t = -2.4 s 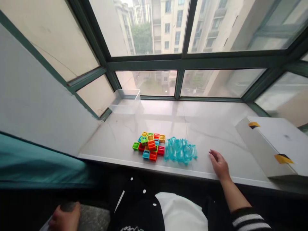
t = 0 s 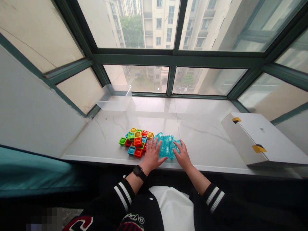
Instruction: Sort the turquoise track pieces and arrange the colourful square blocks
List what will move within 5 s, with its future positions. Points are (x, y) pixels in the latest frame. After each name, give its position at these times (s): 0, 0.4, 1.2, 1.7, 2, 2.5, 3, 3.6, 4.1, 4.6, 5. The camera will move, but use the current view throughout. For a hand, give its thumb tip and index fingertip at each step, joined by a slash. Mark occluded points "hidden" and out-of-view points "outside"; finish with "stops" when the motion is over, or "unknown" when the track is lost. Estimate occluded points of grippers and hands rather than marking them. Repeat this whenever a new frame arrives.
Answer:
curved turquoise track piece: hidden hidden (182, 146) (177, 143) (175, 142) (175, 139) (198, 135) (195, 133) stops
left hand: (166, 157)/(163, 141) (171, 158)/(172, 146) (171, 157)/(171, 148) (177, 153)/(176, 149) (173, 149)/(171, 149) (173, 148)/(173, 146) (167, 146)/(169, 144) (167, 147)/(169, 144) (166, 147)/(167, 144) (165, 151)/(167, 147) (169, 156)/(175, 150)
right hand: (174, 149)/(174, 143) (177, 154)/(172, 145) (183, 146)/(182, 142) (180, 151)/(175, 144) (180, 152)/(177, 141) (178, 150)/(176, 148) (198, 143)/(197, 142) (196, 141)/(194, 140) (196, 141)/(194, 140) (190, 146)/(189, 143) (174, 155)/(172, 150)

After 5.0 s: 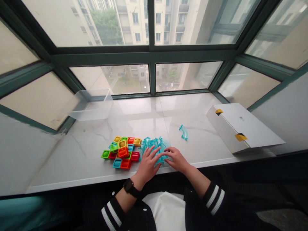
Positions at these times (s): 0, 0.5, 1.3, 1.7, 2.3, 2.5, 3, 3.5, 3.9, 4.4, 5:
wavy turquoise track piece: hidden (162, 148) (165, 142) (166, 141) (167, 140) (166, 140) (168, 136) (156, 141) (152, 147) (158, 149) (185, 131)
left hand: (159, 162)/(164, 154) (158, 161)/(161, 155) (158, 160)/(160, 154) (157, 161)/(160, 154) (166, 166)/(169, 154) (165, 164)/(169, 156) (165, 162)/(168, 156) (160, 153)/(162, 151) (160, 152)/(161, 158) (159, 151)/(163, 152) (156, 152)/(160, 151)
right hand: (165, 159)/(162, 154) (165, 158)/(163, 157) (172, 149)/(171, 148) (175, 147)/(175, 146) (177, 146)/(177, 146) (176, 146)/(176, 146) (173, 145)/(173, 145) (166, 159)/(163, 159) (166, 161)/(161, 159) (165, 162)/(162, 153) (188, 144)/(189, 140)

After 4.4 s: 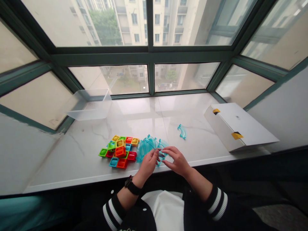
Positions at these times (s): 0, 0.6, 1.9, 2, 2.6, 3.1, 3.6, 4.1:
wavy turquoise track piece: (156, 147) (183, 130) (191, 130) stops
left hand: (158, 150)/(161, 151) (155, 150)/(159, 150) (153, 149)/(157, 150) stops
right hand: (163, 161)/(161, 152) (187, 143)/(187, 139) (192, 138)/(192, 136) (192, 138)/(192, 136) (192, 138)/(192, 135) (192, 138)/(192, 135) (185, 140)/(184, 136) (182, 140)/(182, 136)

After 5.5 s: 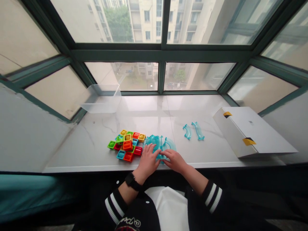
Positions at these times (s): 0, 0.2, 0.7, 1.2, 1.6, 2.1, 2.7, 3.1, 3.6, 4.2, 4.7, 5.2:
straight turquoise track piece: hidden hidden (164, 149) (167, 145) (170, 140) (169, 140) (169, 139) (169, 140) (180, 133) (176, 131) stops
left hand: (159, 158)/(161, 151) (158, 158)/(161, 150) (160, 157)/(160, 147) (161, 156)/(160, 149) (161, 157)/(162, 152) (168, 152)/(168, 149) (167, 152)/(167, 150) (168, 153)/(168, 150) (165, 152)/(166, 147) (165, 151)/(165, 148) stops
right hand: (163, 159)/(159, 155) (164, 158)/(160, 155) (167, 158)/(166, 156) (170, 152)/(172, 150) (173, 150)/(175, 148) (172, 154)/(171, 154) (173, 153)/(170, 151) (172, 153)/(170, 151) (184, 144)/(181, 143) (180, 140)/(177, 139) (180, 143)/(177, 137) (180, 144)/(176, 138)

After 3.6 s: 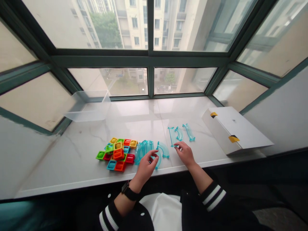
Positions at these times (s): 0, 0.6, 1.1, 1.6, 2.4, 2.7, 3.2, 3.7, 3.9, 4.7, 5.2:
left hand: (158, 157)/(158, 152) (158, 157)/(158, 153) (156, 157)/(156, 152) (155, 157)/(156, 153) (154, 157)/(155, 153) (155, 157)/(155, 154) (154, 157)/(155, 153) (153, 157)/(153, 153) (153, 158)/(155, 153) (157, 168)/(162, 164) (157, 168)/(162, 160)
right hand: (176, 147)/(174, 146) (173, 143)/(170, 142) (173, 146)/(169, 141) (173, 147)/(169, 141) (172, 147)/(168, 141) (172, 147)/(168, 141) (172, 147)/(168, 141) (173, 146)/(170, 140) (170, 147)/(169, 144) (169, 150)/(166, 147) (171, 146)/(169, 143)

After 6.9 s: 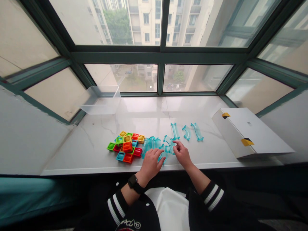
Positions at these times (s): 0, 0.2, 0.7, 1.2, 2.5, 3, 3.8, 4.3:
curved turquoise track piece: (169, 144) (166, 144) (164, 143) (167, 140) (187, 130) stops
left hand: (164, 157)/(165, 152) (164, 153)/(164, 149) (165, 154)/(166, 150) (167, 148)/(167, 147) (188, 139)/(184, 134) (187, 140)/(184, 134) (185, 137)/(181, 131) (151, 143)/(149, 139)
right hand: (174, 147)/(173, 143) (172, 148)/(171, 143) (170, 150)/(171, 142) (171, 154)/(169, 150) (189, 138)/(187, 137) (189, 138)/(187, 137) (189, 139)/(187, 134) (189, 139)/(190, 133)

